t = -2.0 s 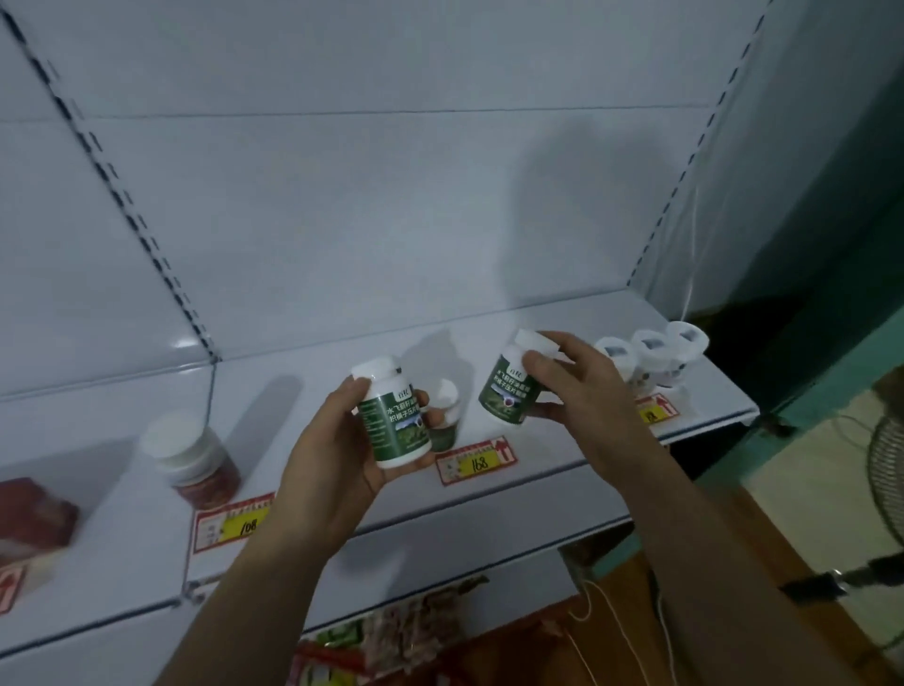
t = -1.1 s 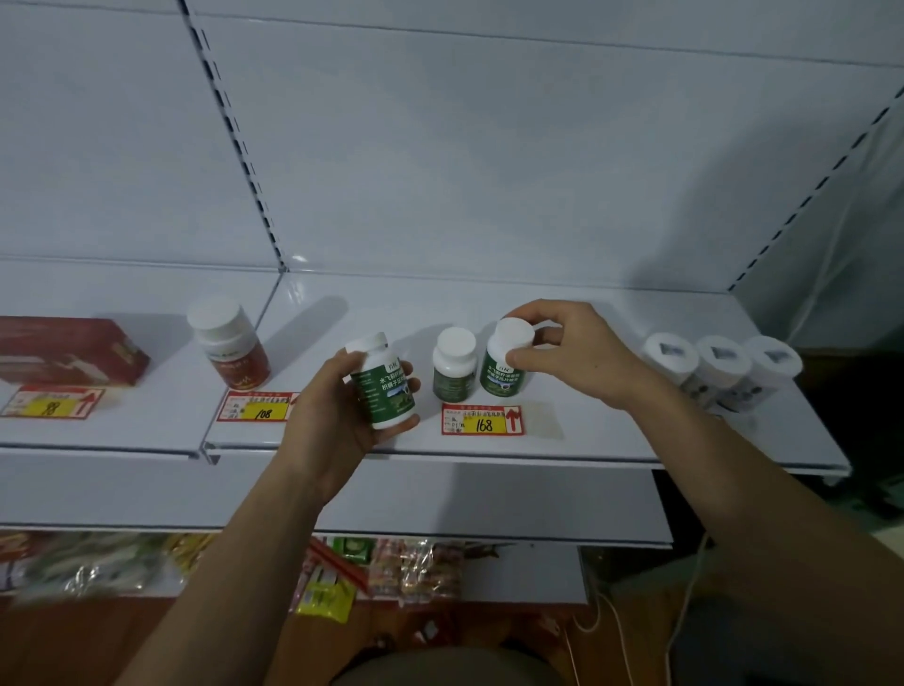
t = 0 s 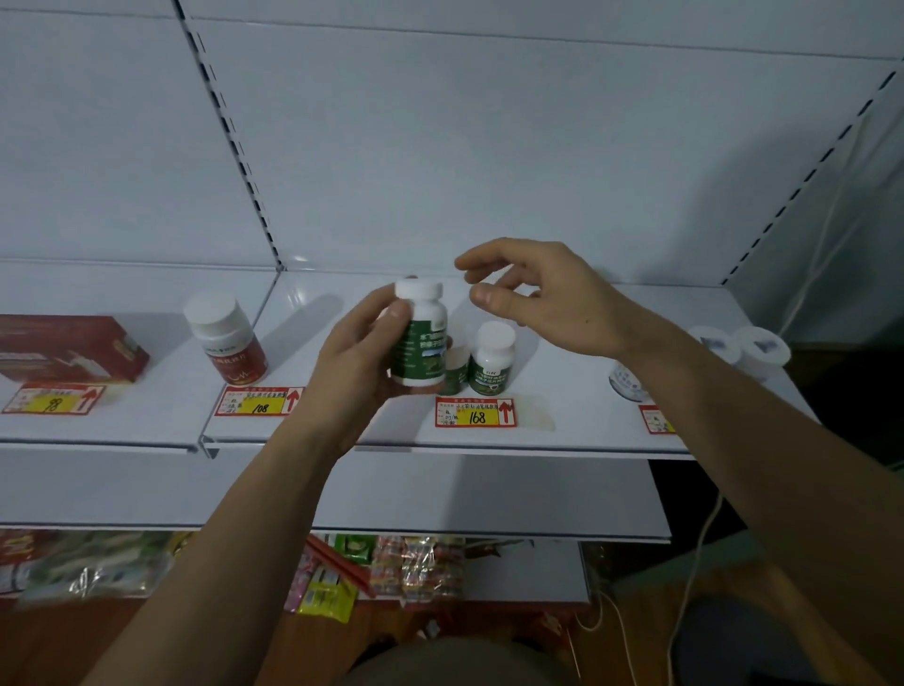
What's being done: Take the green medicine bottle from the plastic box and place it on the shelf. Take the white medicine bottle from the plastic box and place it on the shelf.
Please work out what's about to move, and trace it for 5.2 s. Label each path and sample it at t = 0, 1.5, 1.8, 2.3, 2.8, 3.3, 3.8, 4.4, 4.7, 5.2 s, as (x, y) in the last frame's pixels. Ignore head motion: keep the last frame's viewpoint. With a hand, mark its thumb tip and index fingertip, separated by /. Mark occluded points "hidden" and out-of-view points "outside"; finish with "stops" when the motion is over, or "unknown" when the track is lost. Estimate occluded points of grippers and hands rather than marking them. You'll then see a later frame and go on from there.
green-label medicine bottle: (418, 332) (448, 359) (448, 359) (449, 360) (450, 359) (457, 363) hidden hidden hidden hidden
green-label medicine bottle: (492, 358) (537, 361) (538, 360) (536, 360) (538, 362) (543, 382) hidden hidden hidden hidden
left hand: (405, 303)/(417, 291) (455, 342)/(447, 311) (451, 343)/(449, 316) (452, 344)/(450, 314) (454, 345)/(450, 312) (333, 314)/(326, 276) outside unknown
right hand: (475, 289)/(461, 266) (527, 358)/(531, 320) (537, 356)/(533, 323) (535, 357)/(532, 324) (536, 360)/(532, 327) (466, 310)/(459, 277) outside outside outside outside

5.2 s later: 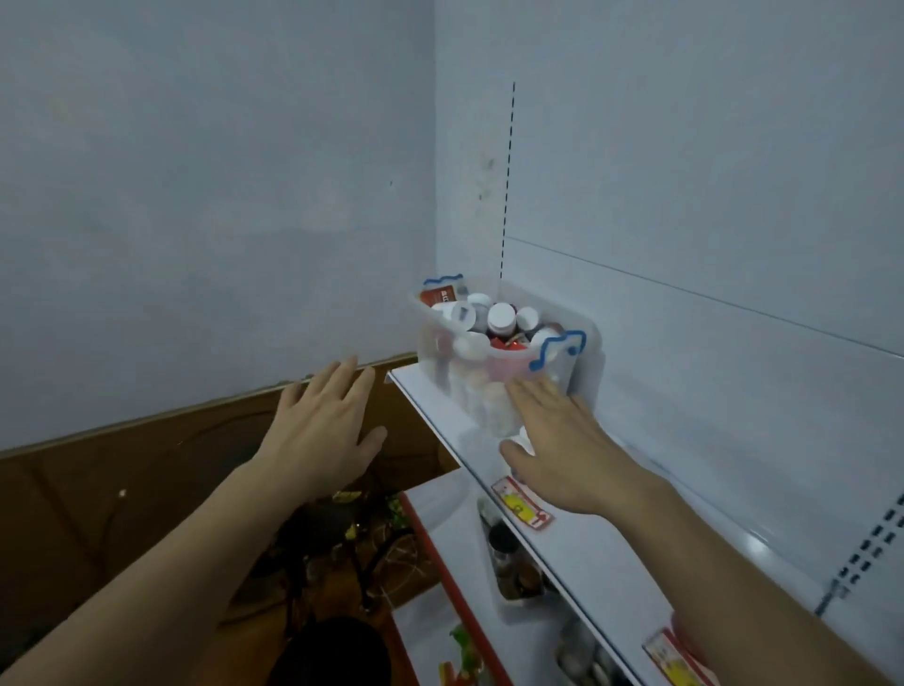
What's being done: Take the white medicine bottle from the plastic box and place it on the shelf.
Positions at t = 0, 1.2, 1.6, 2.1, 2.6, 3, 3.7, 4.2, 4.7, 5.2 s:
white medicine bottle with cap sticker: (460, 317) (448, 271) (442, 257) (425, 250) (421, 257) (435, 262) (522, 336) (784, 616) hidden hidden
white medicine bottle with plain cap: hidden (429, 268) (429, 268) (435, 255) (437, 229) (448, 233) (558, 362) outside hidden hidden
left hand: (389, 420)/(371, 359) (449, 279)/(466, 273) (439, 254)/(457, 273) (424, 250)/(450, 265) (422, 261)/(452, 269) (433, 267)/(464, 270) (518, 335)/(554, 351) (756, 568)/(860, 676) unknown
right hand: (503, 435)/(504, 383) (474, 264)/(471, 281) (483, 282)/(488, 284) (462, 289)/(475, 280) (489, 268)/(490, 260) (508, 276)/(505, 263) (610, 394)/(639, 372) outside unknown

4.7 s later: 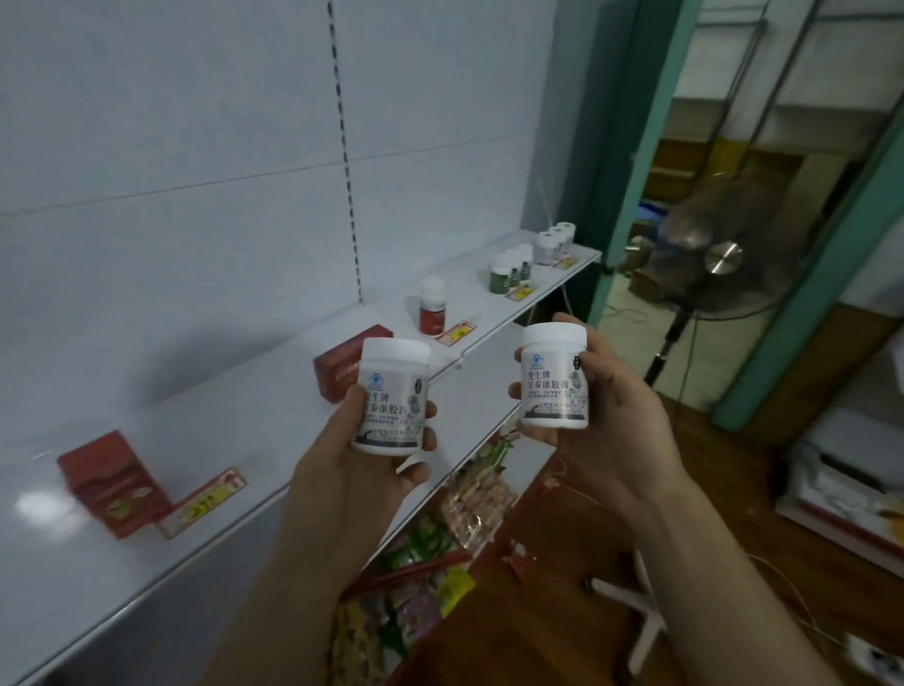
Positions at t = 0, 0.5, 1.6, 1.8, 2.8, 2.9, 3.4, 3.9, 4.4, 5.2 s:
white medicine bottle with cap sticker: (393, 396) (540, 276) (602, 186) (585, 180) (567, 170) (574, 169) (571, 179) (567, 182) (573, 178) (562, 208)
white medicine bottle with plain cap: (554, 375) (640, 292) (630, 211) (610, 203) (554, 201) (552, 207) (546, 220) stops
left hand: (371, 387)/(419, 380) (530, 274)/(534, 285) (594, 187)/(575, 206) (576, 183)/(559, 202) (552, 179)/(530, 194) (561, 177)/(534, 194) (553, 190)/(536, 200) (550, 191)/(530, 204) (550, 192)/(539, 197) (534, 228)/(524, 228)
right hand: (571, 359)/(546, 322) (654, 273)/(642, 252) (635, 194)/(626, 196) (611, 188)/(606, 190) (545, 213)/(529, 208) (545, 220)/(527, 217) (543, 233)/(527, 233) (545, 238)/(525, 236) (553, 187)/(537, 178) (554, 229)/(534, 220)

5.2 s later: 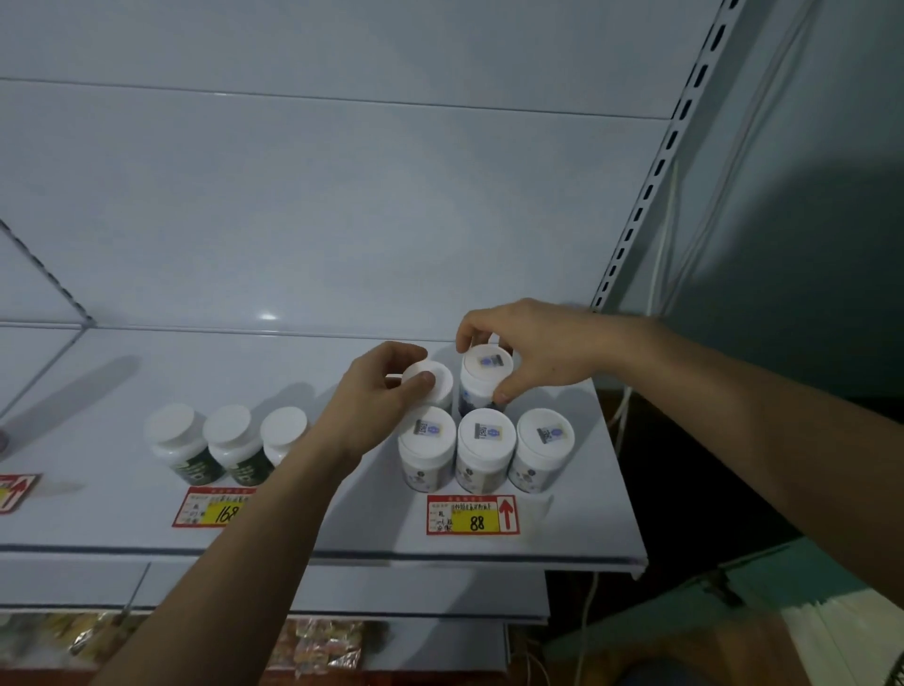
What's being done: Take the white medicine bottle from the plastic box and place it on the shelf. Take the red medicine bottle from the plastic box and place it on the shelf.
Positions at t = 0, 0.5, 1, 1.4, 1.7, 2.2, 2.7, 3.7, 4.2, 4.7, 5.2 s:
white medicine bottle with cap sticker: (484, 378) (480, 383) (475, 387) (479, 396) (479, 396) (479, 396) (479, 396) hidden hidden hidden hidden
left hand: (428, 371)/(425, 355) (420, 372)/(431, 362) (420, 372)/(431, 363) (376, 366)/(388, 350) (459, 494)/(398, 374) (383, 390)/(362, 324) outside unknown
right hand: (490, 405)/(459, 351) (487, 381)/(463, 354) (481, 382)/(458, 363) (501, 346)/(474, 342) (496, 362)/(470, 356) (479, 333)/(452, 317) (103, 304)/(73, 243) outside outside outside outside

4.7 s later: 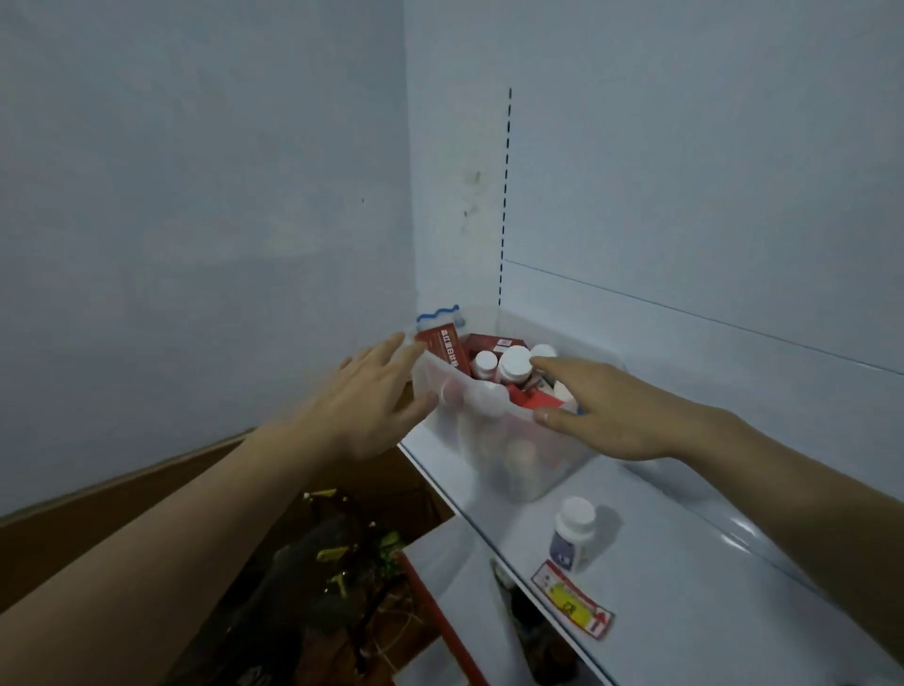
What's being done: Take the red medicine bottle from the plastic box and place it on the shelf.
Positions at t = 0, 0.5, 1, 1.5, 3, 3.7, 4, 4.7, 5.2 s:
red-label medicine bottle: (514, 368) (515, 366) (517, 327) (472, 305) (535, 422) hidden hidden hidden hidden
green-label medicine bottle: hidden hidden (534, 337) (532, 339) (700, 475) hidden hidden hidden hidden
left hand: (440, 388)/(424, 335) (465, 352)/(470, 355) (510, 306)/(524, 316) (469, 281)/(484, 306) (522, 378)/(578, 415) unknown
right hand: (532, 408)/(528, 365) (503, 376)/(494, 349) (541, 288)/(529, 290) (529, 365)/(537, 340) (763, 438)/(723, 421) unknown

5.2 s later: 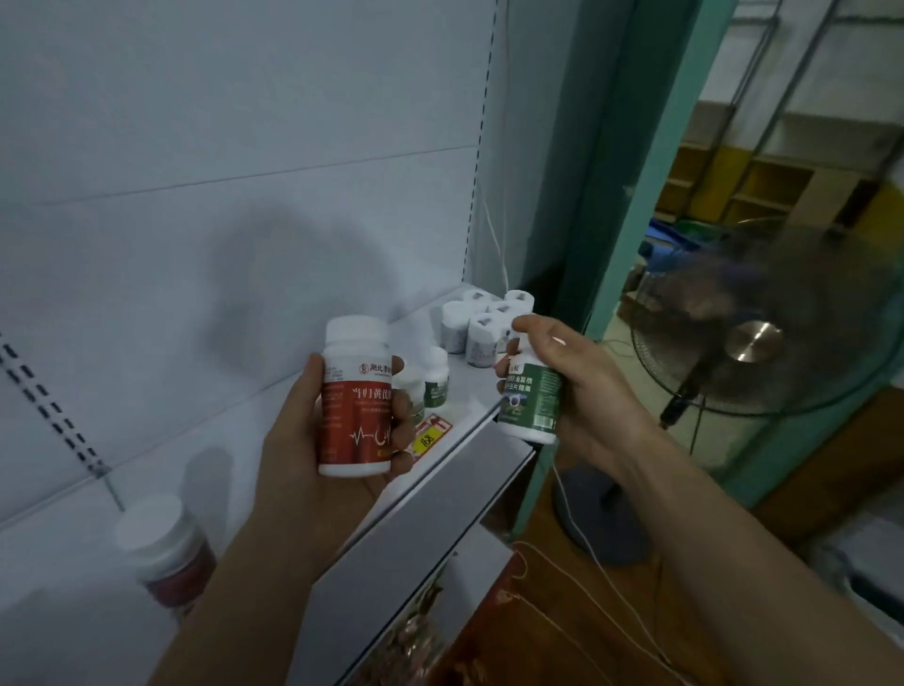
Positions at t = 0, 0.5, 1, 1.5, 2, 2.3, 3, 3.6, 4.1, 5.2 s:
red-label medicine bottle: (356, 396) (329, 351) (275, 350) (266, 361) (272, 358) (277, 359) (332, 303) (366, 287) (376, 332) (237, 438)
green-label medicine bottle: (531, 390) (443, 300) (356, 319) (343, 372) (350, 386) stops
left hand: (332, 357)/(409, 368) (304, 321)/(361, 321) (243, 327)/(308, 319) (232, 341)/(291, 329) (237, 339)/(295, 328) (245, 340)/(301, 329) (303, 289)/(350, 288) (309, 314)/(307, 309) (411, 397)/(314, 373) (202, 533)/(90, 507)
right hand: (527, 332)/(510, 327) (443, 260)/(426, 252) (364, 296)/(337, 280) (352, 356)/(317, 354) (366, 374)/(325, 376) (365, 379)/(324, 378) (328, 246)/(299, 252) (349, 251)/(337, 253) (365, 316)/(347, 310) (232, 437)/(180, 415)

